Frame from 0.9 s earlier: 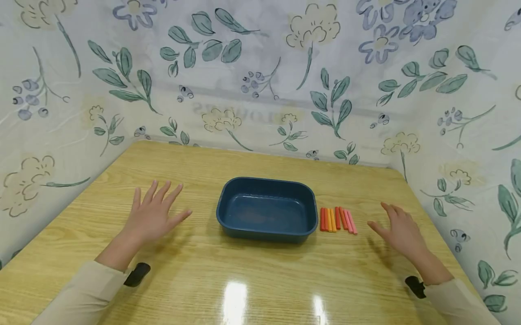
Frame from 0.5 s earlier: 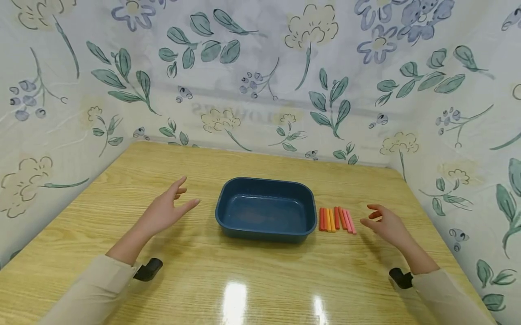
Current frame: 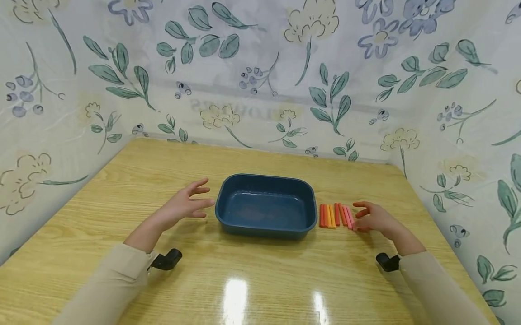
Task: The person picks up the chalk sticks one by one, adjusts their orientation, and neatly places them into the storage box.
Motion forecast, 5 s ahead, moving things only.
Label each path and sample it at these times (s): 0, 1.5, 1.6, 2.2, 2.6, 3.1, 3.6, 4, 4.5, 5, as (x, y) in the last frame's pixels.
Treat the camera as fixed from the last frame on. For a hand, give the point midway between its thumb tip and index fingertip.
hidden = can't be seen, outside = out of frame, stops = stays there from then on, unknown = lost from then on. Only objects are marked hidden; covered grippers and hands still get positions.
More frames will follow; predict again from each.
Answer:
light pink chalk stick: (351, 218) (332, 197) (328, 194) (295, 183) (273, 181) (246, 188) (239, 201) (245, 209) stops
left hand: (200, 189) (208, 197) unknown
right hand: (338, 213) (318, 189) (313, 186) (282, 176) (261, 175) (235, 187) (232, 201) (233, 193) (245, 182) (280, 191)

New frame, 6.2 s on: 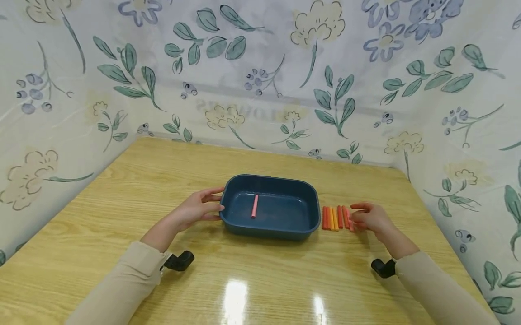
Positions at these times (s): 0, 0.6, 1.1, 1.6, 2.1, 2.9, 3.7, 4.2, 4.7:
pink chalk stick: (350, 220) (351, 222) (348, 207) (330, 189) (307, 179) (268, 186) (260, 204) stops
right hand: (335, 211) (333, 215) (333, 199) (317, 182) (293, 172) (253, 181) (248, 200) (247, 197) (249, 182)

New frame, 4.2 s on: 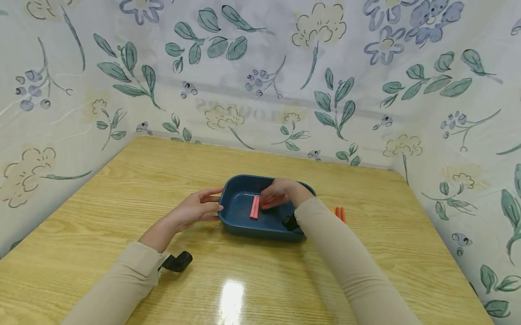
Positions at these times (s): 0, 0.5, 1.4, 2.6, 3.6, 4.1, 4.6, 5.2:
red-orange chalk stick: (343, 215) (343, 215) (343, 215) (343, 215) (347, 215) (338, 201) (325, 192) (305, 186)
right hand: (247, 198) (249, 182) (290, 193) (331, 214) (330, 208) (324, 195) (312, 187) (291, 181)

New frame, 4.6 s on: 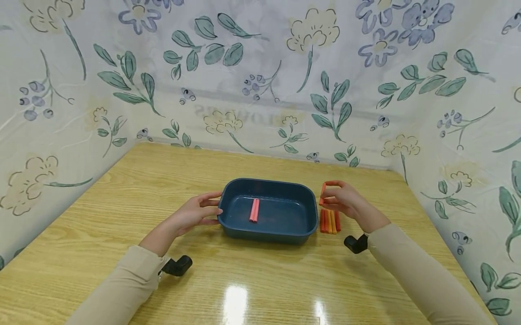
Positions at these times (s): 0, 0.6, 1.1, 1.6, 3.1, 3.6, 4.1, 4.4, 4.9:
red-orange chalk stick: (322, 193) (302, 188) (277, 189) (262, 193) (260, 210) stops
right hand: (310, 189) (289, 183) (263, 185) (248, 193) (249, 195) (252, 185) (277, 190) (294, 198) (314, 206)

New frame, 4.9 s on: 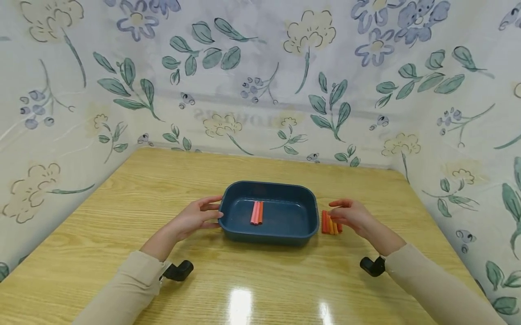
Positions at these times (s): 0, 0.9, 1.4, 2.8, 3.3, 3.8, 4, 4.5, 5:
red-orange chalk stick: (339, 227) (339, 227) (338, 219) (323, 194) (309, 188) (289, 190) (282, 191) (268, 197) (266, 210)
right hand: (315, 207) (325, 216) (324, 217) (312, 187) (296, 183) (275, 187) (268, 187) (253, 196) (252, 210)

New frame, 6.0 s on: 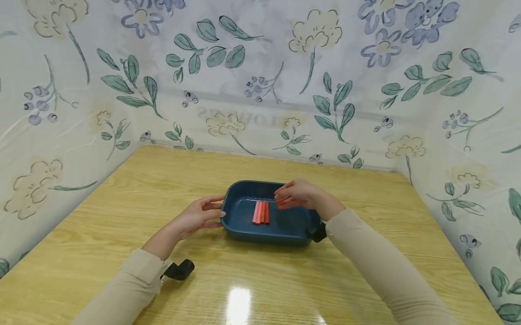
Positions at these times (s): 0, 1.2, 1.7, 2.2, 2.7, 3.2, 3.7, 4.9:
yellow chalk stick: (337, 225) (337, 225) (337, 225) (337, 225) (338, 226) (339, 213) (328, 196) (283, 191)
right hand: (262, 194) (309, 203) (322, 216) (324, 220) (322, 222) (323, 206) (313, 190) (268, 186)

